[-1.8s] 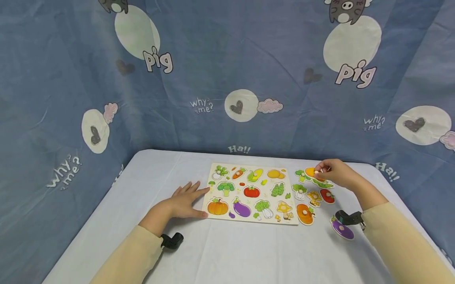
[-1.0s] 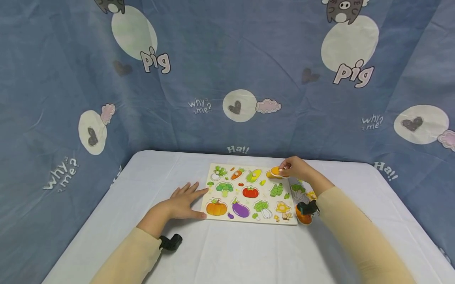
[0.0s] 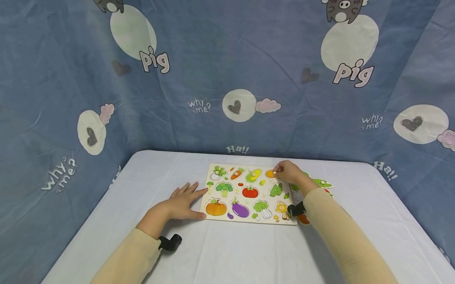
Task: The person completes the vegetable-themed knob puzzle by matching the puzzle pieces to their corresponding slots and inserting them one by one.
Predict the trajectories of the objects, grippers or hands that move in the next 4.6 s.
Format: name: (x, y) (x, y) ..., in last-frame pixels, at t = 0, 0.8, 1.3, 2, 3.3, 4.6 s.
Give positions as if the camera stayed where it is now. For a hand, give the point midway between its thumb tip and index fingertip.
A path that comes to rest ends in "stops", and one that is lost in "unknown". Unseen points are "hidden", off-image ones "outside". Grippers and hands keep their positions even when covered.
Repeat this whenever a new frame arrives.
green broccoli puzzle piece: (300, 175) (300, 175) (300, 175) (300, 175) (299, 174) (284, 177)
right hand: (266, 174) (272, 172) (285, 171) (295, 175) (294, 174) (278, 177)

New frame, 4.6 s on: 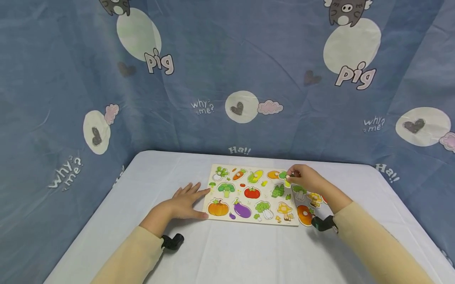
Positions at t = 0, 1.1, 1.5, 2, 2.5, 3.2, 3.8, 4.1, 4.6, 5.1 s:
green broccoli puzzle piece: (286, 177) (235, 185) (227, 187) stops
right hand: (280, 178) (230, 185) (222, 186) (219, 188) (219, 188) (231, 180) (261, 180) (274, 184) (297, 189) (317, 195)

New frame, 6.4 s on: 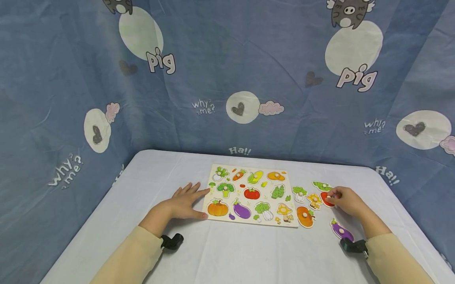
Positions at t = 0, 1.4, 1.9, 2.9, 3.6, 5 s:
red tomato puzzle piece: (328, 199) (292, 189) (268, 190) (252, 193) stops
right hand: (320, 198) (284, 189) (261, 190) (244, 192) (243, 192) (281, 187)

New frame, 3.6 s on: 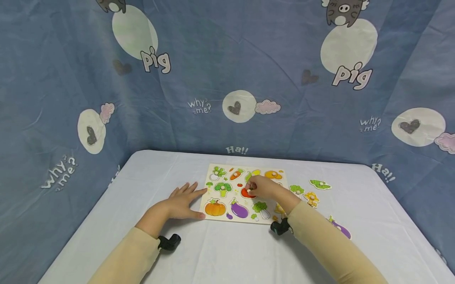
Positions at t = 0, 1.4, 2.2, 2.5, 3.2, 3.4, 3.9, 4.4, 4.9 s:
green pea pod puzzle piece: (320, 185) (320, 185) (320, 185) (320, 185) (318, 184) (318, 183) (319, 183) (308, 182) (293, 186)
right hand: (241, 191) (278, 186) (309, 179) (313, 180) (313, 184) (313, 185) (313, 184) (302, 182) (287, 184)

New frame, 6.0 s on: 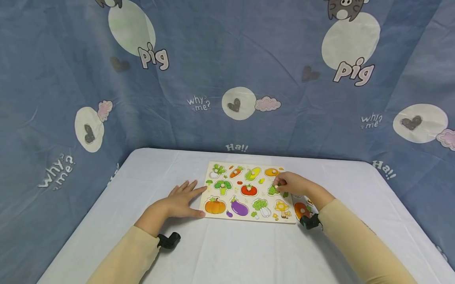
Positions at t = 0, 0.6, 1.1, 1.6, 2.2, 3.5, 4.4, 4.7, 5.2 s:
orange pumpkin puzzle piece: (301, 211) (301, 211) (301, 211) (301, 211) (301, 211) (302, 212) (302, 209) (295, 205) (270, 199)
right hand: (268, 188) (268, 187) (269, 188) (274, 188) (285, 196) (294, 211) (294, 208) (288, 204) (263, 199)

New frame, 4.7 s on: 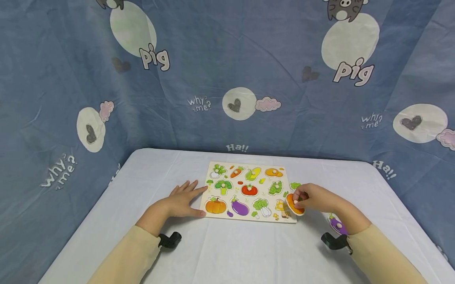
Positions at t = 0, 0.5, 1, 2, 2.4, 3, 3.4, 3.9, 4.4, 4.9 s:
orange pumpkin puzzle piece: (295, 204) (271, 198) (246, 201) (222, 205) (215, 206) stops
right hand: (288, 204) (264, 198) (240, 200) (215, 203) (208, 205) (208, 206) (209, 204) (222, 201) (245, 195) (276, 198)

